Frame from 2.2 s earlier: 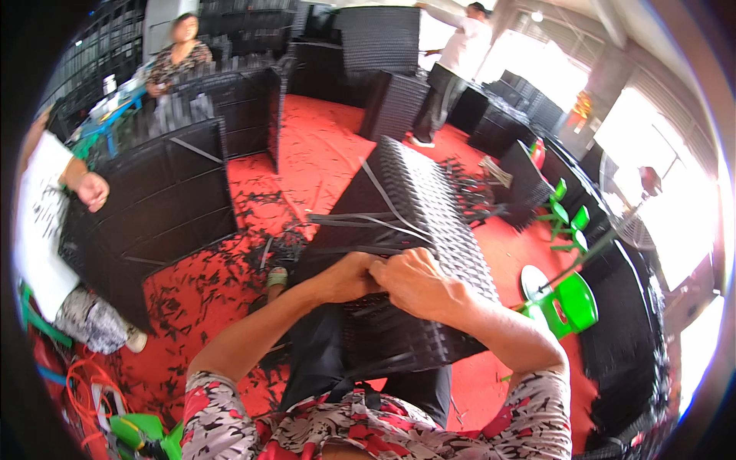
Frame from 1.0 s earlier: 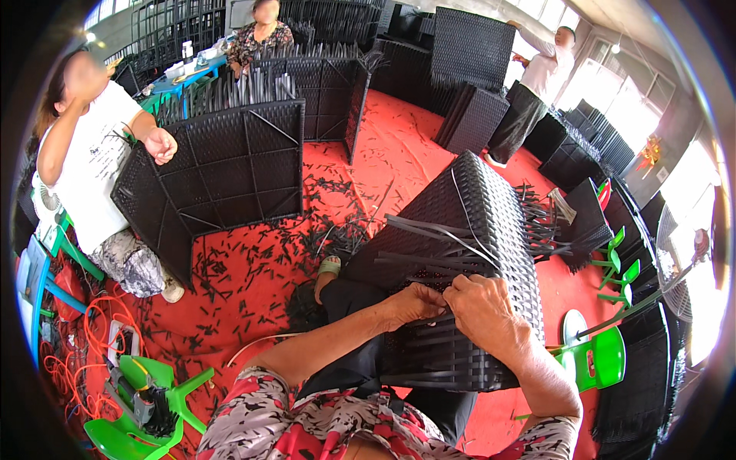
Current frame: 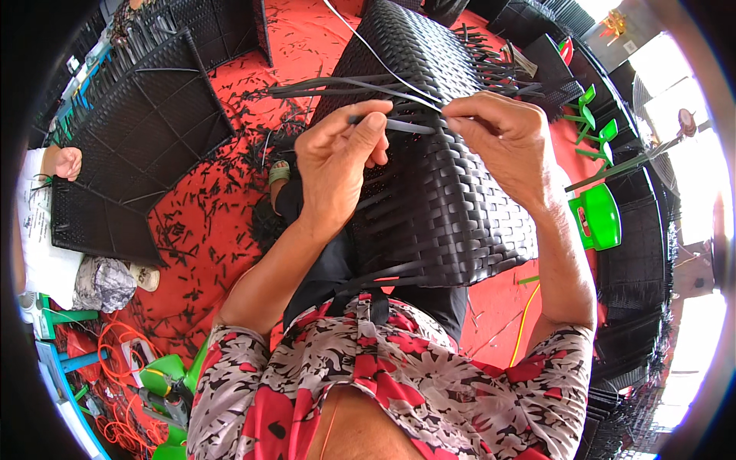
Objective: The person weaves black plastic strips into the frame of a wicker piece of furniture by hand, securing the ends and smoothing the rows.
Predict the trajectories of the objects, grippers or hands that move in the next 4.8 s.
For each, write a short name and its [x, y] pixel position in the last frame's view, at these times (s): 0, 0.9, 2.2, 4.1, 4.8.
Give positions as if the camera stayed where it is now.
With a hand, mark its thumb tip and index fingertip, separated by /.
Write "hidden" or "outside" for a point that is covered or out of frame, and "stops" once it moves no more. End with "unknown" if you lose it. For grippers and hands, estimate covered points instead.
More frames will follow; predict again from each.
black wicker furniture piece: [425, 161] [397, 144] [383, 123] [394, 158] [391, 165]
black plastic weaving strip: [393, 124] [384, 93] hidden [377, 170] [319, 99]
left hand: [384, 121]/[392, 107] [475, 263]/[460, 191] [455, 300]/[480, 231] [331, 189]/[327, 186] [359, 125]/[360, 129]
right hand: [454, 122]/[451, 113] [390, 103]/[405, 117] [336, 150]/[352, 144] [471, 117]/[468, 111] [366, 124]/[364, 115]

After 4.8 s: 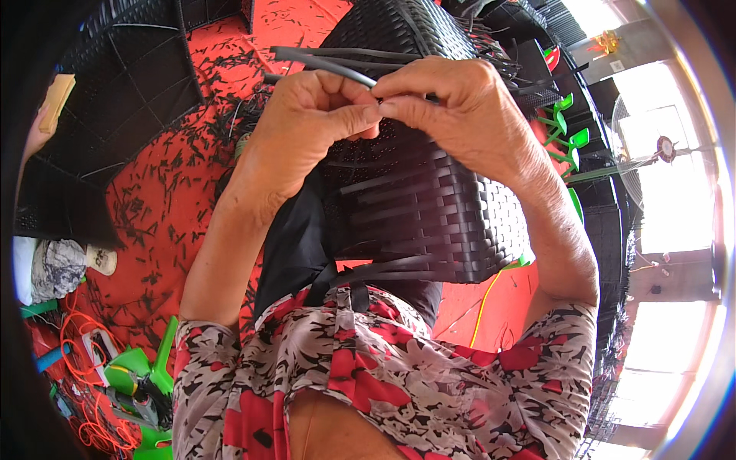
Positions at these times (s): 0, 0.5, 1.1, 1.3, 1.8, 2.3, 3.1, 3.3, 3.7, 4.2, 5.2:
black wicker furniture piece: [408, 155] [406, 152] [404, 147] [400, 148] [424, 127] [417, 129] [416, 145] [421, 143] [418, 142] [414, 144] [408, 141]
black plastic weaving strip: [339, 71] [393, 131] [412, 108] [400, 102] [368, 104] [326, 109] [366, 115] [370, 69] [425, 58] [437, 105] [414, 96]
left hand: [380, 108]/[379, 112] [401, 110]/[391, 120] [403, 115]/[397, 118] [397, 115]/[393, 117] [386, 106]/[384, 117] [372, 116]/[375, 123] [364, 139]/[367, 139] [380, 126]/[391, 119] [412, 104]/[420, 118] [407, 107]/[422, 106] [390, 116]/[389, 127]
right hand: [390, 108]/[386, 98] [432, 111]/[421, 98] [438, 116]/[440, 115] [428, 116]/[422, 114] [391, 136]/[404, 125] [367, 139]/[364, 106] [411, 114]/[410, 103] [420, 91]/[418, 88] [470, 86]/[467, 80] [477, 111]/[478, 107] [460, 90]/[453, 73]

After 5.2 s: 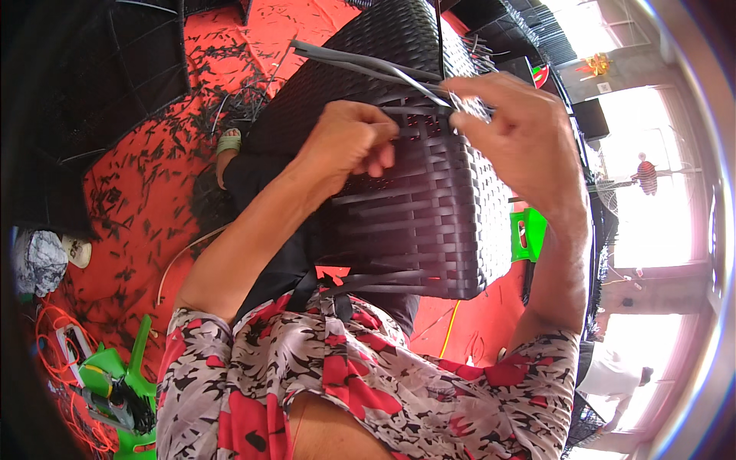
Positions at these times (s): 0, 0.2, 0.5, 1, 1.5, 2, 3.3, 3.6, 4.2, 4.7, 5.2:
black wicker furniture piece: [403, 155] [399, 160] [404, 152] [410, 159] [409, 161] [413, 167] [383, 162] [396, 167] [398, 171] [386, 119] [414, 136]
black plastic weaving strip: [416, 112] [377, 161] [356, 121] [486, 58] [488, 96] [472, 130] [361, 114] [376, 120] [371, 109] [378, 132] [367, 174]
left hand: [390, 130]/[388, 140] [334, 171]/[333, 180] [327, 137]/[327, 122] [401, 126]/[408, 123] [429, 126]/[421, 113] [430, 115]/[423, 123] [343, 134]/[353, 150] [406, 128]/[400, 134] [410, 126]/[403, 128] [390, 137]/[394, 133] [359, 173]/[353, 184]
right hand: [473, 116]/[466, 98] [496, 125]/[496, 110] [467, 128]/[467, 115] [472, 102]/[469, 91] [534, 98]/[508, 94] [492, 130]/[488, 126] [438, 126]/[434, 111] [458, 132]/[453, 127] [438, 132]/[440, 133] [397, 138]/[398, 132] [416, 172]/[421, 166]

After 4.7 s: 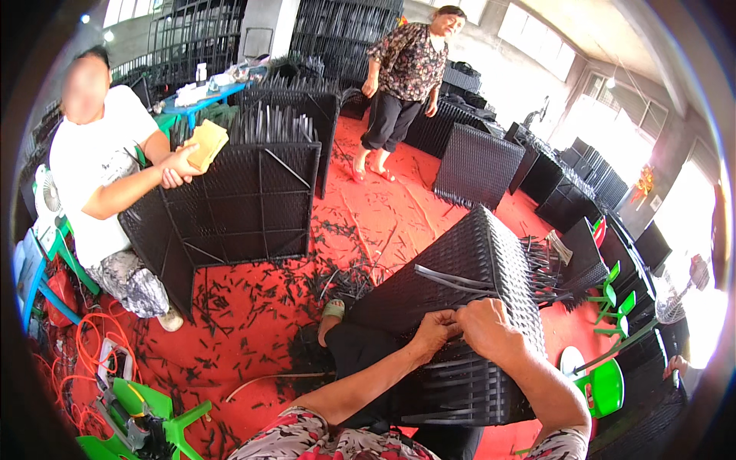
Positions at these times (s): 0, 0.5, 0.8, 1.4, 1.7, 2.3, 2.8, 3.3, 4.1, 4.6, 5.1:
black wicker furniture piece: [460, 310] [475, 323] [498, 335] [491, 334] [489, 335] [490, 345] [486, 344] [486, 344] [486, 344] [480, 345] [472, 348]
black plastic weaving strip: [453, 321] [444, 352] hidden hidden hidden [408, 288] [452, 306] [442, 303] [493, 271] [521, 313] [506, 309]
left hand: [462, 324]/[465, 321] [438, 351]/[432, 359] [422, 344]/[421, 349] [396, 349]/[391, 352] [373, 344]/[373, 345] [366, 337]/[365, 344] [445, 324]/[446, 327] [462, 296]/[466, 304] [461, 289]/[465, 280] [480, 328]/[486, 319] [491, 325]/[494, 318]
right hand: [465, 324]/[466, 320] [473, 346]/[477, 342] [461, 338]/[469, 331] [454, 333]/[465, 328] [445, 332]/[457, 328] [512, 344]/[513, 338] [515, 287]/[511, 278] [483, 273]/[478, 268] [508, 279]/[503, 276] [539, 312]/[538, 309] [514, 323]/[515, 317]

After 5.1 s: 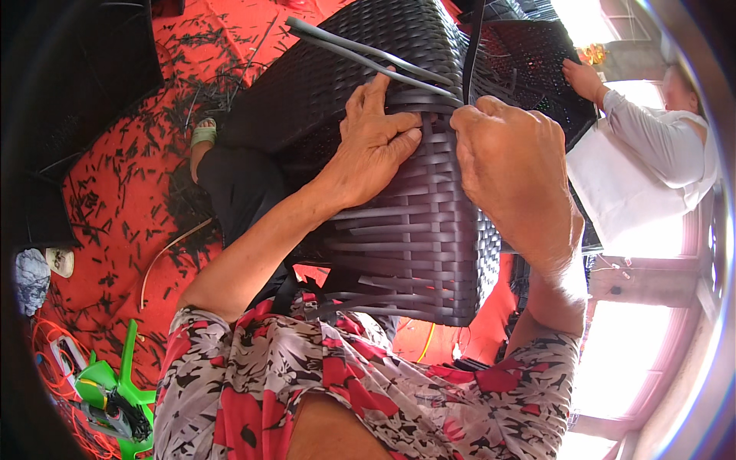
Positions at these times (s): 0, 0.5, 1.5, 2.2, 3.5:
black wicker furniture piece: [385, 167] [400, 148] [373, 169] [406, 155] [404, 153]
black plastic weaving strip: [453, 118] [407, 116] [370, 128] [438, 42] [436, 103]
left hand: [418, 138]/[420, 125] [413, 131]/[422, 115] [319, 155]/[330, 149] [408, 124]/[416, 115] [414, 115]/[427, 105]
right hand: [465, 146]/[468, 136] [428, 150]/[418, 141] [437, 131]/[425, 117] [449, 49]/[432, 38] [457, 106]/[455, 102]

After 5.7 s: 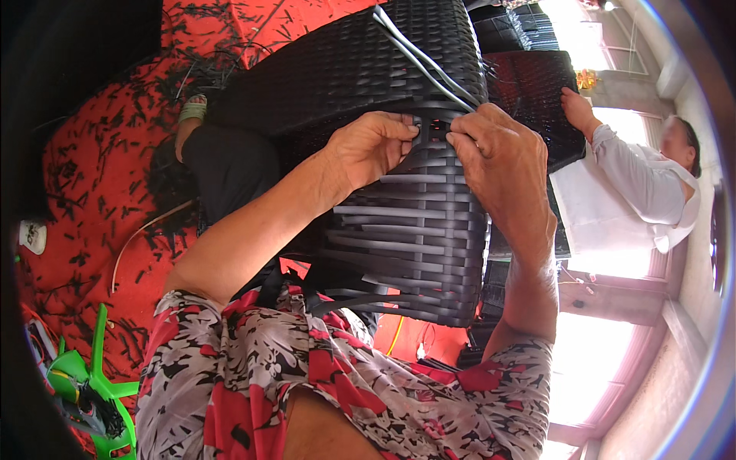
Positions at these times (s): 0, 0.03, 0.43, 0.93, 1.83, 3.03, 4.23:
black wicker furniture piece: [385, 161] [386, 161] [387, 162] [389, 161] [397, 149] [397, 157] [399, 158]
black plastic weaving strip: [431, 127] [432, 127] [425, 132] [420, 138] [388, 133] [489, 131] [566, 121]
left hand: [413, 128]/[413, 119] [412, 128]/[412, 118] [414, 138]/[417, 119] [414, 140]/[417, 144] [345, 147]/[344, 156] [426, 129]/[420, 115] [432, 207]/[465, 200]
right hand: [458, 134]/[462, 131] [458, 133]/[462, 130] [452, 138]/[452, 134] [438, 143]/[422, 119] [451, 116]/[456, 109] [554, 154]/[558, 148] [471, 217]/[468, 183]

